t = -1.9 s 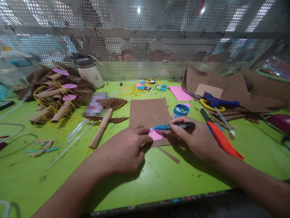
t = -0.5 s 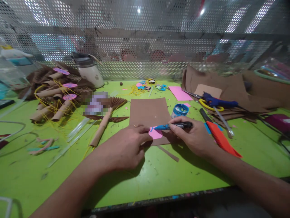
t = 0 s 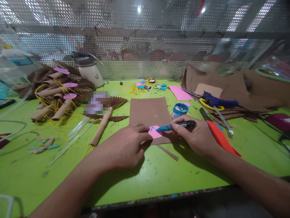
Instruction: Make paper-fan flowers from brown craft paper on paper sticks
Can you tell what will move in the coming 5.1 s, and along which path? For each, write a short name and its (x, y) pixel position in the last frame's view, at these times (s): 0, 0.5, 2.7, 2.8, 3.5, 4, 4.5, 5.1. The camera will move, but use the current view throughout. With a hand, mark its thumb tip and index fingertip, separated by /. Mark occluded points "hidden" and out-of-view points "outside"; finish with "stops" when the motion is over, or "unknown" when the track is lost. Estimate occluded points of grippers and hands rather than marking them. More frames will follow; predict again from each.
blue and black marker pen: (176, 127) (175, 125) (190, 105) (190, 105) (188, 113) (168, 127) (167, 127) (170, 126)
right hand: (173, 125)/(173, 128) (172, 125)/(171, 128) (185, 103)/(184, 106) (184, 104)/(183, 108) (188, 108)/(187, 113) (166, 126)/(165, 128) (165, 127)/(164, 129) (167, 126)/(166, 128)

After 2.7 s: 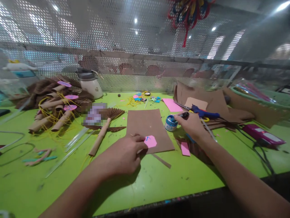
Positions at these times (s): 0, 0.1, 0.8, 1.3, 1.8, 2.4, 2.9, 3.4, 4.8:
blue and black marker pen: (180, 117) (181, 117) (178, 124) (162, 136) (161, 137) (164, 135) (163, 136) (167, 133) (168, 135)
right hand: (176, 116)/(176, 118) (175, 116)/(175, 119) (177, 120)/(178, 124) (160, 136)/(160, 137) (159, 137)/(159, 138) (161, 135)/(161, 137) (162, 135)/(161, 137) (165, 132)/(166, 134) (166, 133)/(166, 136)

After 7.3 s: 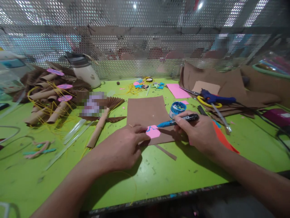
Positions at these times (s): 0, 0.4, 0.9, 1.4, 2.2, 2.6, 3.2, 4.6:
blue and black marker pen: (178, 121) (175, 123) (181, 119) (213, 92) (201, 96) (178, 119) (165, 126) (166, 126)
right hand: (174, 118)/(177, 124) (172, 120)/(174, 126) (179, 115)/(179, 120) (210, 88)/(212, 97) (198, 92)/(199, 98) (174, 116)/(175, 120) (162, 127)/(161, 128) (163, 127)/(163, 129)

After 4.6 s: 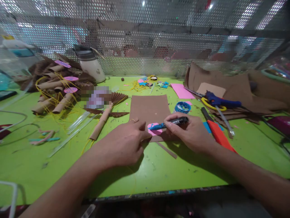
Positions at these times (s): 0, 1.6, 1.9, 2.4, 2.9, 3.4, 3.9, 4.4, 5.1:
blue and black marker pen: (169, 124) (173, 124) stops
right hand: (166, 124)/(166, 127) (168, 123)/(170, 127) (170, 123)/(174, 129) (172, 123)/(174, 127) (172, 120)/(174, 126) (170, 122)/(174, 128) (171, 123)/(172, 128) (172, 120)/(174, 126) (171, 123)/(173, 128)

